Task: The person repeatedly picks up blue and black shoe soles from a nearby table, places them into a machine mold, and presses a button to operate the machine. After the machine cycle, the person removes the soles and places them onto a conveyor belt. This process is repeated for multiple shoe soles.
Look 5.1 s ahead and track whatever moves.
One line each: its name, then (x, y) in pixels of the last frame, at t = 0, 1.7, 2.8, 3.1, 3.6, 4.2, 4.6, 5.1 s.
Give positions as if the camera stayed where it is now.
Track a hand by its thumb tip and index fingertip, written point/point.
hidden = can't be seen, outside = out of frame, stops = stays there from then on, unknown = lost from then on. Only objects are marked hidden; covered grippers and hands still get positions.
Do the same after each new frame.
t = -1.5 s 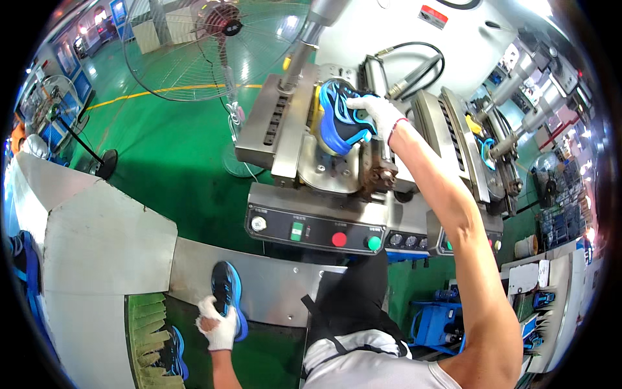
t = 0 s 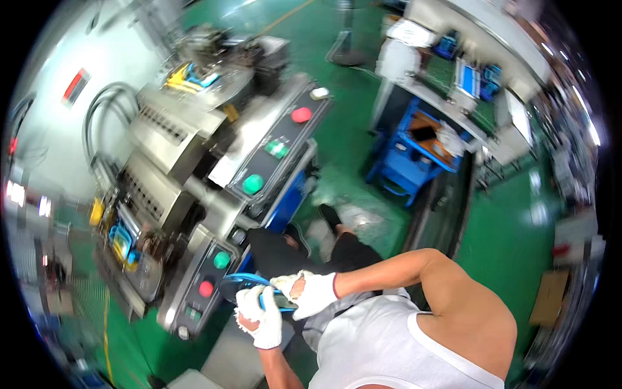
blue and black shoe: (255, 292) hidden (446, 54) stops
blue and black shoe: (199, 78) (199, 78) (199, 78) (199, 78) (213, 105) (213, 101) (257, 256) (248, 257)
blue and black shoe: hidden outside (251, 329) (258, 251) (357, 216) (353, 170) (222, 81) (216, 101)
left hand: (269, 290)/(265, 291) outside (262, 341)/(251, 337) (299, 250)/(278, 222) (205, 93)/(188, 94) (183, 100)/(179, 88) (272, 283)/(279, 267) (276, 295)/(279, 280)
right hand: (293, 311)/(279, 286) (318, 201)/(314, 184) (269, 331)/(260, 322) (304, 265)/(297, 241) (373, 220)/(375, 214) (371, 188)/(375, 176) (240, 76)/(253, 74) (209, 101)/(218, 92)

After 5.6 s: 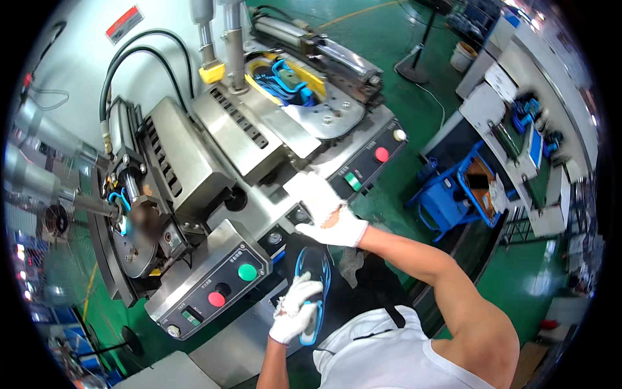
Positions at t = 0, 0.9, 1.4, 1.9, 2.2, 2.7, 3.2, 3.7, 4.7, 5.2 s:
blue and black shoe: (121, 211) (121, 211) (121, 211) (121, 211) (121, 211) (121, 211) (121, 211) (121, 211) (201, 373) (236, 366)
blue and black shoe: (311, 292) (536, 213) hidden hidden hidden (551, 155) stops
blue and black shoe: outside outside outside outside outside (284, 384) (253, 372) (323, 258) (166, 243) (157, 202)
left hand: (312, 306)/(321, 288) (505, 273)/(530, 250) (366, 299)/(361, 285) outside outside (298, 387)/outside (265, 387)/(243, 375) (147, 226)/(123, 219) (219, 375)/(202, 376) (265, 372)/(247, 374)
right hand: (301, 224)/(294, 188) (524, 234)/(528, 230) (544, 173)/(540, 178) (418, 225)/(425, 214) (401, 216)/(406, 198) (336, 290)/(325, 264) (268, 330)/(266, 332) (332, 282)/(313, 267) (191, 245)/(187, 234) (152, 199)/(155, 193)

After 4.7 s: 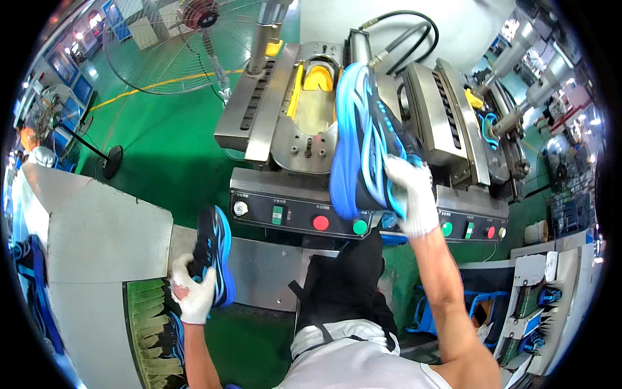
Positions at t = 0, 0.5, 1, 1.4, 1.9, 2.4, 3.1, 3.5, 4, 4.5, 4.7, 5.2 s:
blue and black shoe: (212, 258) (221, 277) (231, 281) (245, 284) (435, 289) (533, 307) hidden hidden hidden (544, 297) stops
blue and black shoe: (369, 144) (324, 104) (317, 81) stops
blue and black shoe: outside outside outside outside outside outside outside outside (238, 369) (261, 313) (351, 281) (446, 298)
left hand: (209, 272)/(191, 257) (230, 302)/(214, 289) (239, 295)/(216, 281) (225, 270)/(222, 270) (421, 311)/(423, 306) (428, 331)/(449, 317) (226, 313)/(218, 308) outside (231, 378)/(229, 380) (267, 323)/(262, 315) (367, 307)/(371, 293) (476, 146)/(464, 122)
right hand: (388, 168)/(381, 156) (316, 97)/(321, 97) (290, 116)/(311, 97) (334, 232)/(339, 210) (389, 309)/(405, 294) (530, 307)/(532, 307) (462, 298)/(467, 292) (416, 268)/(424, 255) (381, 264)/(381, 244) (290, 317)/(286, 301) (350, 303)/(357, 281) (435, 319)/(432, 310)

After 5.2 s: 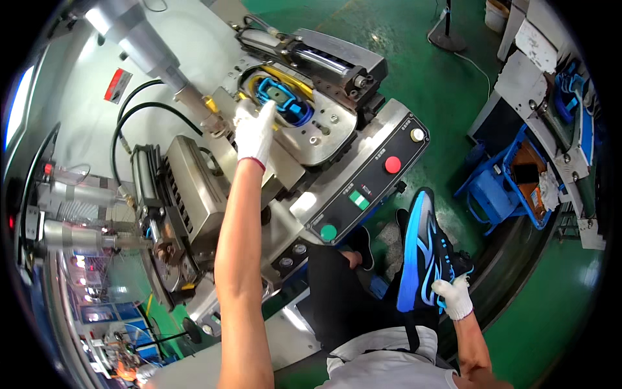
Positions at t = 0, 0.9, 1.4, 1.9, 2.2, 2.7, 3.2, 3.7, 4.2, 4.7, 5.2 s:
blue and black shoe: (282, 100) (287, 254) (315, 304) (314, 306) (318, 313) (431, 293) (595, 187) hidden hidden hidden hidden
blue and black shoe: (430, 253) (419, 153) (286, 98) (255, 99) stops
blue and black shoe: outside outside outside outside outside outside outside outside outside (281, 370) (274, 333)
left hand: (273, 103)/(249, 99) (271, 285)/(272, 268) (317, 325)/(327, 313) (323, 323)/(328, 311) (329, 316)/(333, 304) (436, 303)/(451, 295) (456, 321)/(474, 302) (324, 335)/(319, 331) outside (298, 373)/(288, 369) (205, 294)/(185, 277)
right hand: (434, 285)/(439, 261) (431, 190)/(435, 176) (282, 94)/(289, 72) (269, 130)/(278, 97) (306, 246)/(302, 211) (404, 331)/(453, 293) (591, 199)/(593, 200) (576, 180)/(583, 183) (432, 238)/(434, 215) (321, 308)/(318, 295) (309, 328)/(290, 302)

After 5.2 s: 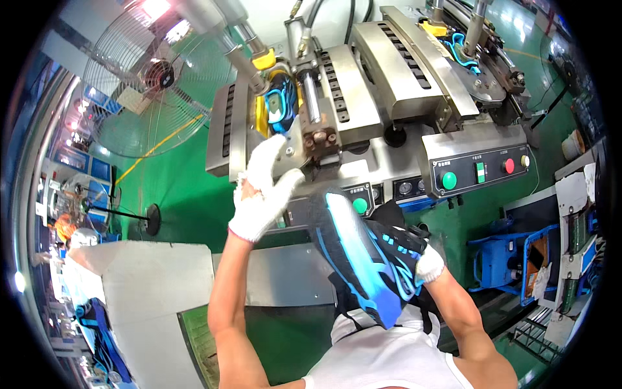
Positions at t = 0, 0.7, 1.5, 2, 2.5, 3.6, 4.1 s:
blue and black shoe: (280, 103) (265, 101) (250, 283) (254, 283) (272, 288) (559, 258) (584, 233)
blue and black shoe: (369, 255) (426, 253) (268, 99) (295, 103) (255, 82) stops
left hand: (292, 175)/(280, 143) (264, 86)/(242, 76) (267, 301)/(250, 294) (269, 304)/(253, 295) (273, 296)/(268, 286) (468, 301)/(490, 282) (415, 286)/(422, 264)
right hand: (407, 263)/(376, 233) (459, 279)/(442, 259) (265, 84)/(271, 82) (282, 100)/(295, 88) (339, 230)/(335, 198) (556, 265)/(552, 268) (593, 221)/(595, 222)

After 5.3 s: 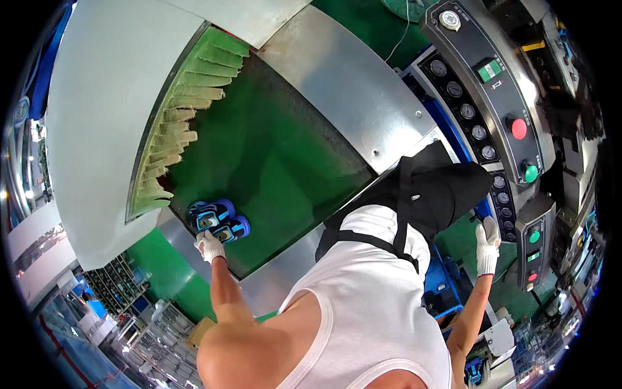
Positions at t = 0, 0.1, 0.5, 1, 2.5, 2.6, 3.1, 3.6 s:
blue and black shoe: (590, 225) (590, 225) (590, 225) (590, 225) (516, 252) (488, 223) (476, 209) (481, 224)
blue and black shoe: (229, 230) (231, 225) (296, 157) (516, 245) (557, 276) (579, 240) (572, 203) (582, 213)
left hand: (208, 231)/(203, 233) (208, 222)/(206, 222) (275, 163)/(267, 158) (484, 289)/(503, 285) (497, 235)/(498, 248) (460, 217)/(469, 232) (445, 213)/(461, 227) (456, 221)/(465, 228)
right hand: (480, 227)/(490, 218) (479, 227)/(489, 219) (447, 208)/(464, 184) (468, 262)/(486, 247) (544, 284)/(541, 280) (577, 249)/(573, 250) (575, 191)/(572, 198) (512, 196)/(534, 199)

